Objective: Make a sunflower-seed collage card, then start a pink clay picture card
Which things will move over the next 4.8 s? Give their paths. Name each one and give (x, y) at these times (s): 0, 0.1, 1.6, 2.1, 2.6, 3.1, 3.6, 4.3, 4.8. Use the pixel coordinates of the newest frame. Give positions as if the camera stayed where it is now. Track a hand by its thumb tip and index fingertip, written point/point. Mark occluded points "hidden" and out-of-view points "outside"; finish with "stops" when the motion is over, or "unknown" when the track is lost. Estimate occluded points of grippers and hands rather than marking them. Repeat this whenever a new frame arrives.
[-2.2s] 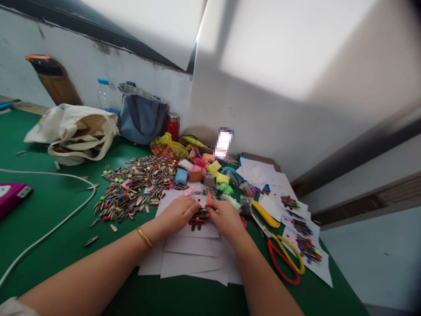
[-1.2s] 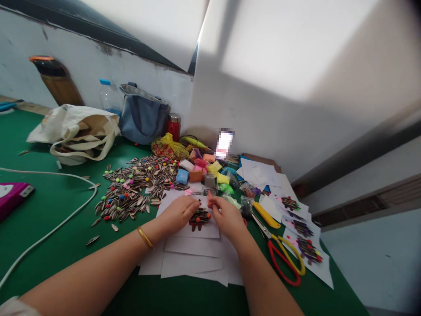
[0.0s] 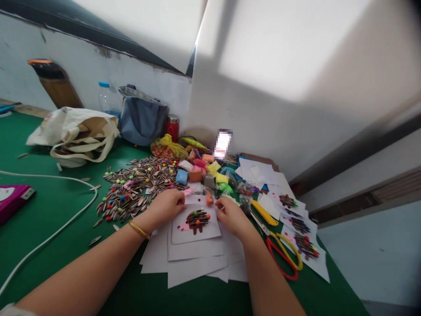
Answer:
sunflower-seed hedgehog card: (196, 221) (196, 221) (212, 216) (287, 187) (281, 186) (280, 188) (285, 188) stops
small white paper for a card: (195, 250) (195, 250) (195, 250) (195, 250) (195, 250) (195, 250) (210, 224) (227, 254) (214, 230)
pink plastic clay tool: hidden hidden hidden (237, 228) (237, 228) (237, 228) (233, 225) (242, 234) (250, 238)
left hand: (185, 206)/(181, 207) (185, 206)/(181, 207) (192, 195)/(188, 204) (194, 203)/(191, 208) (193, 206)/(193, 209) (197, 211)/(197, 212) (207, 270)/(222, 238) (204, 262)/(211, 256) (196, 247)/(199, 252)
right hand: (220, 211)/(215, 207) (219, 212)/(215, 208) (228, 208)/(224, 209) (296, 188)/(297, 188) (294, 191)/(294, 187) (280, 193)/(279, 186) (233, 229)/(229, 216) (243, 219)/(236, 210) (241, 220)/(234, 210)

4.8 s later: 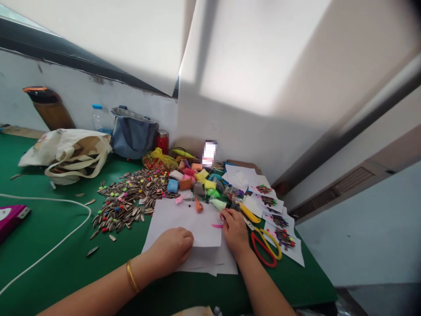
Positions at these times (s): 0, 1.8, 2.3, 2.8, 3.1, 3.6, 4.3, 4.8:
small white paper for a card: (196, 226) (162, 201) (159, 198) (160, 203) (166, 210) (147, 204) (170, 237) (189, 212)
white paper sheet: (201, 257) (176, 246) (189, 217) (199, 213) (201, 216) (194, 248) (192, 279) (192, 279)
left hand: (188, 249)/(190, 253) (155, 214)/(157, 209) (167, 214)/(168, 207) (175, 216)/(179, 212) (168, 213)/(174, 207) (155, 210)/(157, 198) (176, 219)/(180, 210) (183, 221)/(184, 220)
right hand: (228, 221)/(221, 213) (190, 261)/(196, 228) (169, 267)/(181, 224) (199, 229)/(189, 219) (206, 226)/(198, 220) (212, 240)/(210, 216) (199, 232)/(196, 220) (211, 219)/(208, 216)

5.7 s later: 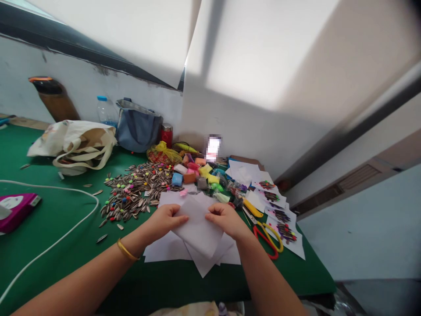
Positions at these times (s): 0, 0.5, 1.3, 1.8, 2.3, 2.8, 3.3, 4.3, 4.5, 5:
small white paper for a card: (197, 226) (197, 226) (194, 232) (194, 210) (194, 214) (190, 221) (196, 217) (195, 206) (189, 216) (182, 232)
left hand: (189, 219)/(185, 221) (188, 216)/(184, 221) (187, 220)/(177, 225) (192, 212)/(191, 210) (187, 211)/(186, 210) (179, 201)/(175, 210) (191, 216)/(191, 217) (183, 202)/(186, 200) (181, 206)/(183, 207) (175, 221)/(174, 227)
right hand: (204, 217)/(206, 216) (204, 214)/(204, 218) (203, 222)/(204, 225) (205, 207)/(205, 210) (204, 212)/(206, 216) (202, 220)/(205, 224) (207, 217)/(210, 222) (202, 213)/(202, 218) (209, 214)/(213, 202) (191, 220)/(190, 225)

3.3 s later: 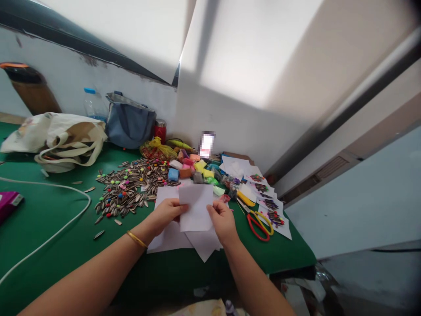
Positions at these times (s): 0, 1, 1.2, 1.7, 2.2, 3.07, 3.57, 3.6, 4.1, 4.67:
small white paper for a card: (196, 207) (194, 196) (189, 206) (184, 220) (192, 220) (196, 207) (189, 194) (189, 194) (176, 186) (164, 180)
red and yellow scissors: (256, 220) (256, 220) (256, 220) (256, 220) (256, 220) (256, 220) (248, 216) (249, 216) (259, 224) (207, 230)
left hand: (191, 205)/(190, 208) (183, 192)/(185, 191) (182, 196)/(183, 198) (176, 211)/(175, 217) (186, 206)/(184, 213) (196, 202)/(197, 199) (188, 192)/(187, 188) (187, 192)/(187, 188) (175, 188)/(175, 181) (163, 182)/(163, 175)
right hand: (207, 206)/(209, 211) (201, 203)/(202, 208) (208, 202)/(211, 192) (192, 209)/(191, 213) (203, 210)/(202, 215) (222, 207)/(215, 209) (255, 227)/(250, 214) (255, 228)/(250, 214) (257, 225)/(249, 216) (223, 234)/(197, 232)

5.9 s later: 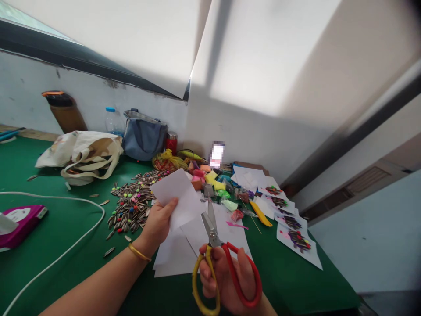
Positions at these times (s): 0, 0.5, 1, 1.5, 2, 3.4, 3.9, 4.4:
small white paper for a card: (178, 197) (181, 200) (183, 202) (189, 208) (190, 210) (196, 221) (197, 225) (198, 225)
red and yellow scissors: (218, 255) (222, 249) (222, 250) (222, 246) (222, 247) (226, 242) (227, 241) (226, 237)
left hand: (180, 198)/(177, 189) (182, 200)/(180, 191) (184, 203)/(183, 194) (189, 208)/(190, 201) (190, 210)/(191, 204) (197, 219)/(198, 214) (197, 221)/(199, 215) (199, 221)/(200, 217)
right hand: (241, 245)/(203, 251) (243, 239)/(209, 251) (247, 241)/(207, 252) (242, 239)/(210, 248) (245, 241)/(208, 250) (243, 237)/(216, 252) (242, 236)/(218, 250) (240, 238)/(223, 262)

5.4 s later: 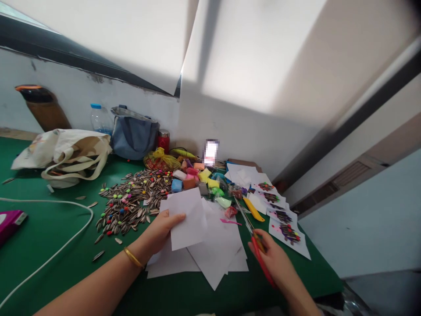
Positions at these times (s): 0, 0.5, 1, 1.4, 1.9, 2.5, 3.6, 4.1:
small white paper for a card: (186, 218) (187, 217) (187, 217) (182, 211) (164, 196) (170, 200) (189, 212) (197, 231)
white paper sheet: (216, 250) (216, 250) (216, 250) (216, 250) (195, 237) (194, 244) (200, 253) (200, 253)
red and yellow scissors: (255, 239) (256, 238) (256, 225) stops
reddish clay in a clear bag: (231, 212) (231, 212) (227, 203) stops
left hand: (188, 216)/(189, 212) (188, 215)/(189, 210) (188, 214)/(188, 208) (183, 209)/(184, 204) (163, 196)/(165, 190) (169, 200)/(173, 195) (188, 210)/(188, 206) (195, 237)/(200, 220)
right hand: (249, 245)/(252, 234) (261, 246)/(259, 232) (227, 206)/(233, 199) (223, 199)/(222, 195) (197, 279)/(191, 247) (215, 247)/(202, 235) (203, 213)/(199, 211) (205, 224)/(200, 217)

